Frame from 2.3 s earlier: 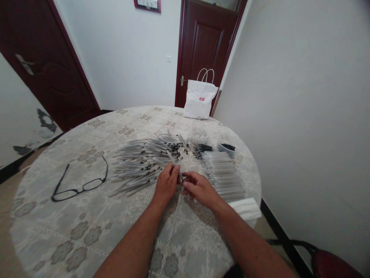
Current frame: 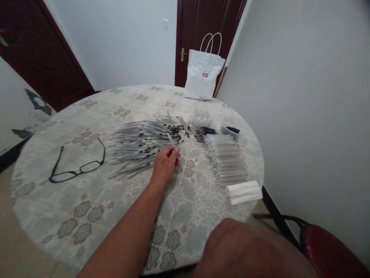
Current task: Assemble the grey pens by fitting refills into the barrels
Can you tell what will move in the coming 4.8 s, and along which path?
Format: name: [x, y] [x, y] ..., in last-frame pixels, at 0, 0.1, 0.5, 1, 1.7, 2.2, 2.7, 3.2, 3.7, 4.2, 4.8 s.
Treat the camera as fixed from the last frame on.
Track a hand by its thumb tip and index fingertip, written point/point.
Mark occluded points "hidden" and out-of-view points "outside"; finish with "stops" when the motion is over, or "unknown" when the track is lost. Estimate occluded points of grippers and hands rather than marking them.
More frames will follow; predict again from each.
grey pen barrel: [172, 142] [174, 141] [188, 151] [220, 137] [219, 141] hidden hidden hidden hidden hidden hidden
grey pen barrel: hidden hidden hidden hidden hidden hidden [171, 152] [165, 148] stops
left hand: [178, 149]/[179, 154] [182, 151]/[182, 152] [192, 160]/[194, 159] [185, 156]/[186, 161] [182, 158]/[184, 162] [168, 149]/[174, 157] [166, 148]/[173, 154] [170, 145]/[173, 149] [170, 145]/[172, 149] stops

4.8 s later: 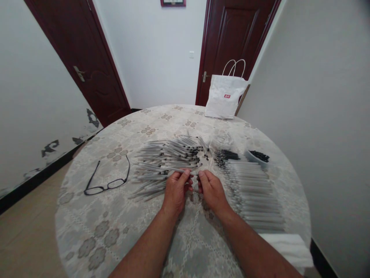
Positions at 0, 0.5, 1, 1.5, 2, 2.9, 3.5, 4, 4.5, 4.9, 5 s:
grey pen barrel: [185, 173] [183, 173] [181, 172] [181, 172] [181, 172] [181, 171] [185, 168] [185, 169] [186, 170] [175, 165] [179, 163]
thin black pen refill: hidden hidden hidden hidden hidden hidden hidden [201, 183] [201, 185] [216, 185] [234, 161]
left hand: [189, 171]/[190, 172] [189, 171]/[190, 173] [188, 171]/[189, 173] [187, 170]/[188, 174] [186, 170]/[187, 172] [185, 167]/[185, 171] [200, 176]/[200, 179] [198, 175]/[197, 182] [198, 177]/[199, 183] [186, 170]/[189, 174] [191, 172]/[192, 172]
right hand: [200, 172]/[199, 183] [199, 174]/[196, 184] [198, 174]/[196, 181] [196, 175]/[196, 178] [196, 177]/[196, 175] [235, 164]/[231, 163] [210, 177]/[204, 177] [208, 186]/[204, 185] [205, 186]/[204, 186] [227, 189]/[224, 189] [241, 165]/[239, 166]

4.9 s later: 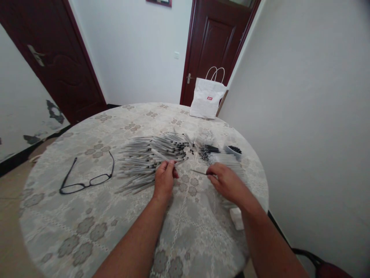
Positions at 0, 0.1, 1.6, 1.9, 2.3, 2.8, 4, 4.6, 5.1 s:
grey pen barrel: [164, 158] [168, 155] [199, 171] [196, 172] hidden hidden [223, 181] [233, 175] hidden
thin black pen refill: [201, 173] [215, 153] hidden hidden hidden hidden hidden hidden hidden
left hand: [175, 162]/[177, 166] [179, 163]/[180, 164] [200, 184]/[200, 188] [197, 177]/[197, 184] [194, 174]/[194, 184] [192, 174]/[196, 176] [190, 172]/[188, 173] [187, 169]/[185, 171] [204, 205]/[203, 213]
right hand: [210, 175]/[208, 176] [221, 155]/[219, 156] [200, 161]/[199, 165] [194, 173]/[195, 174] [193, 170]/[193, 178] [201, 165]/[200, 165] [229, 186]/[225, 185] [240, 177]/[236, 175] [203, 172]/[198, 169]

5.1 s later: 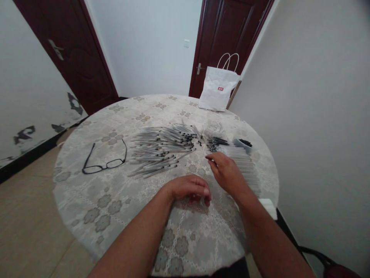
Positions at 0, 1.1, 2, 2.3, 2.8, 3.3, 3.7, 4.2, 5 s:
grey pen barrel: hidden [205, 165] [192, 157] [187, 156] [187, 155] [179, 152] [181, 150] [183, 162] [182, 154]
left hand: [210, 192]/[209, 199] [200, 172]/[202, 176] [190, 156]/[195, 161] [193, 156]/[192, 154] [192, 154]/[192, 157] [185, 150]/[186, 156] [188, 152]/[183, 145] [188, 155]/[192, 153] [189, 152]/[190, 155]
right hand: [211, 162]/[205, 159] [202, 153]/[200, 154] [208, 156]/[208, 155] [197, 162]/[196, 161] [197, 162]/[197, 164] [199, 161]/[197, 161] [208, 164]/[207, 166] [212, 142]/[208, 143] [203, 154]/[203, 164]

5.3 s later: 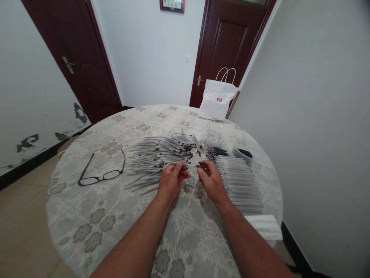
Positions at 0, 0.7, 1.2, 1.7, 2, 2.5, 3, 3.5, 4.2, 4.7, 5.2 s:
thin black pen refill: hidden hidden hidden hidden hidden hidden hidden hidden [191, 175] [193, 173] [199, 178]
small black pen tip: [198, 166] [198, 168] [200, 164] [200, 164] [198, 169] [198, 167] [205, 166] hidden hidden hidden hidden
left hand: [182, 163]/[184, 166] [185, 163]/[186, 165] [185, 163]/[186, 165] [185, 163]/[186, 166] [185, 163]/[186, 166] [184, 163]/[185, 166] [180, 161]/[182, 166] [184, 164]/[174, 156] [187, 166]/[178, 156] [185, 164]/[173, 155] [180, 162]/[179, 161]
right hand: [199, 169]/[199, 166] [204, 165]/[199, 171] [200, 168]/[199, 166] [201, 167]/[199, 165] [198, 168]/[198, 174] [198, 169]/[197, 171] [206, 171]/[204, 169] [257, 148]/[256, 140] [199, 181]/[197, 176] [206, 182]/[203, 182] [208, 185]/[203, 183]

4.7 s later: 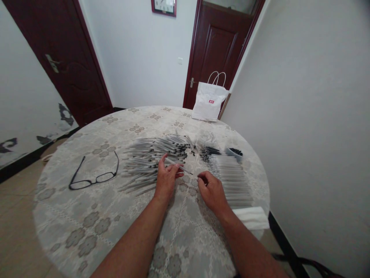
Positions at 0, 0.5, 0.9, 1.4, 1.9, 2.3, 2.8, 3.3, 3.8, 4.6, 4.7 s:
grey pen barrel: [173, 164] [174, 165] [176, 165] [174, 161] [177, 165] [183, 167] [226, 165] [228, 157] [225, 158] hidden hidden
thin black pen refill: [188, 172] [193, 177] [192, 177] [214, 150] hidden hidden hidden hidden hidden hidden hidden
left hand: [179, 164]/[168, 156] [175, 162]/[174, 161] [178, 163]/[176, 162] [179, 163]/[179, 160] [183, 166]/[183, 162] [186, 167]/[184, 166] [188, 168]/[186, 171] [189, 169]/[186, 172] [189, 172]/[188, 175] [189, 213]/[211, 217] [189, 213]/[210, 217]
right hand: [200, 180]/[197, 180] [202, 183]/[197, 182] [196, 182]/[194, 182] [219, 151]/[217, 151] [219, 148]/[218, 150] [192, 172]/[192, 173] [230, 170]/[228, 170] [237, 160]/[235, 160] [236, 160]/[231, 159] [173, 180]/[169, 175] [172, 180]/[169, 177]

